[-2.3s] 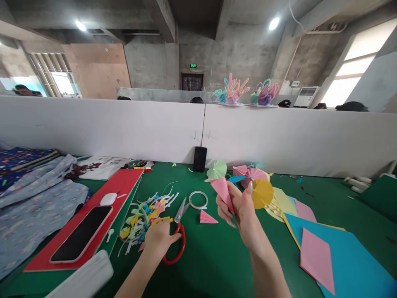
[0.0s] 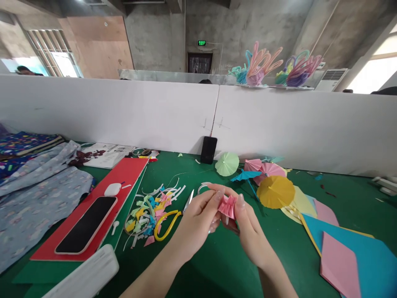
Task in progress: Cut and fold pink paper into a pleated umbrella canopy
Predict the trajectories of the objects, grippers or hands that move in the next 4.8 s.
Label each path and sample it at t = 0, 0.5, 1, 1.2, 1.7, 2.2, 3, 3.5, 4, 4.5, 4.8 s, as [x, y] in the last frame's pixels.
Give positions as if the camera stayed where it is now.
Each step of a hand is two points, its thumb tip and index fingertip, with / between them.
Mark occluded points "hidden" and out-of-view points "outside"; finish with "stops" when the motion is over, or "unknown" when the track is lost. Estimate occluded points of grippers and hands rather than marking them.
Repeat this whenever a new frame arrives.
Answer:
pink pleated paper canopy: [228, 207] [227, 210] [224, 212] [224, 206] [214, 204] [220, 210] [217, 209] [221, 213] [220, 218] [211, 212] [209, 214]
left hand: [224, 190]/[221, 211] [215, 202]/[212, 219] [214, 203]/[216, 220] [213, 200]/[215, 215] [208, 198]/[204, 214] [209, 199]/[206, 216] [210, 197]/[201, 217] [212, 204]/[198, 221] [209, 207]/[200, 222] [202, 196]/[189, 211] [205, 201]/[192, 215]
right hand: [233, 193]/[205, 189] [214, 209]/[211, 186] [224, 205]/[208, 188] [229, 199]/[211, 187] [226, 202]/[212, 189] [224, 208]/[212, 189] [230, 209]/[216, 192] [229, 213]/[215, 196] [221, 219]/[204, 210] [228, 222]/[215, 209] [222, 220]/[214, 221]

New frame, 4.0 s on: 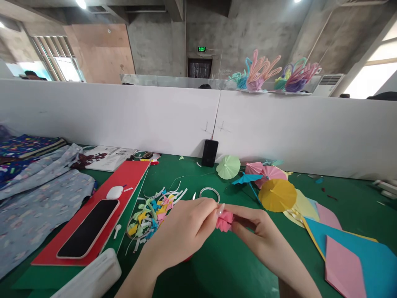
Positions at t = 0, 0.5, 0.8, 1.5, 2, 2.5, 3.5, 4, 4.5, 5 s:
pink pleated paper canopy: [225, 220] [215, 214] [213, 217] [213, 218] [214, 218] [213, 217] [224, 198] [219, 196] [218, 198] [219, 202]
left hand: [214, 210]/[205, 225] [206, 199]/[194, 214] [209, 204]/[196, 218] [210, 202]/[199, 214] [210, 198]/[202, 213] [206, 189]/[204, 201] [209, 193]/[211, 181] [205, 194]/[208, 185] [201, 192]/[203, 188] [199, 189]/[200, 197]
right hand: [225, 222]/[209, 212] [232, 225]/[219, 212] [227, 223]/[218, 224] [223, 220]/[213, 220] [229, 223]/[212, 214] [223, 219]/[217, 225] [221, 205]/[227, 182] [231, 196]/[227, 185] [234, 198]/[241, 171] [238, 204]/[232, 179]

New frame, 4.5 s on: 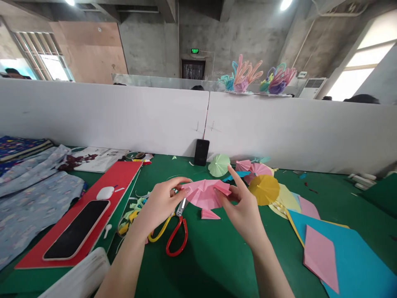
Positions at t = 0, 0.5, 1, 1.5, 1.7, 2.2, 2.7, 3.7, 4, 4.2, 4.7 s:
pink pleated paper canopy: [205, 192] [206, 196] [212, 195] [210, 200] [217, 199] [213, 200] [199, 205] [198, 208] [201, 215] [197, 215] [201, 210]
left hand: [189, 188]/[192, 184] [187, 184]/[189, 193] [198, 195]/[202, 201] [201, 195]/[202, 182] [202, 199]/[205, 185] [192, 192]/[193, 179] [178, 197]/[181, 181] [183, 204]/[188, 178] [181, 210]/[190, 184] [180, 204]/[186, 183] [195, 200]/[207, 176]
right hand: [219, 191]/[227, 166] [223, 197]/[219, 174] [223, 199]/[211, 175] [216, 194]/[205, 188] [221, 187]/[215, 193] [226, 184]/[246, 203] [214, 193]/[230, 211] [219, 190]/[232, 211] [222, 193]/[236, 220] [221, 192]/[234, 217] [216, 190]/[225, 207]

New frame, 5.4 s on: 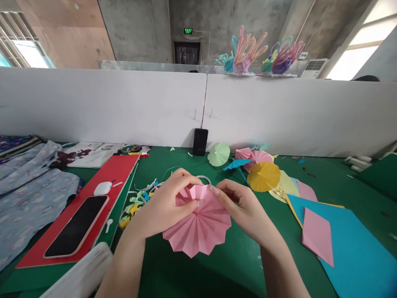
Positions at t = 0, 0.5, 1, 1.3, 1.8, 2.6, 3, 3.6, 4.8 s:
pink pleated paper canopy: [197, 218] [196, 218] [193, 220] [195, 213] [196, 233] [192, 256] [190, 257] [190, 255] [195, 254]
left hand: [194, 198]/[203, 189] [194, 201]/[200, 192] [198, 205]/[204, 189] [198, 210]/[203, 185] [198, 220]/[209, 190] [188, 228]/[209, 208] [189, 229]/[208, 209] [192, 227]/[208, 210] [191, 225]/[210, 210]
right hand: [213, 188]/[215, 202] [207, 189]/[214, 201] [207, 195]/[221, 211] [210, 194]/[225, 211] [211, 200]/[220, 221] [204, 226]/[217, 240] [202, 236]/[208, 246] [203, 235]/[219, 244] [206, 236]/[223, 243]

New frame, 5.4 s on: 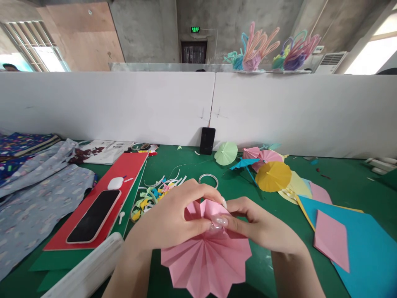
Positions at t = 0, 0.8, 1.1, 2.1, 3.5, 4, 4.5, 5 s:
pink pleated paper canopy: [205, 244] [203, 228] [203, 232] stops
left hand: [206, 219]/[221, 206] [208, 212]/[220, 204] [205, 211]/[220, 204] stops
right hand: [216, 225]/[230, 235] [215, 213]/[222, 228] [214, 213]/[218, 228] [213, 208]/[220, 224] [214, 209]/[219, 226] [214, 212]/[217, 226] [215, 206]/[219, 225] [215, 209]/[220, 228]

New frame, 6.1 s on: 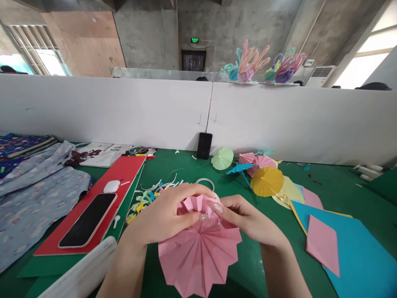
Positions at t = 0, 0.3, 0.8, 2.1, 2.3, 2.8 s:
pink pleated paper canopy: [200, 238] [198, 240] [197, 242] [203, 245] [205, 245] [211, 227]
left hand: [196, 213]/[216, 201] [194, 214]/[214, 202] [197, 219]/[217, 207] [197, 205]/[214, 195] [199, 202]/[215, 194] [207, 209]/[218, 194]

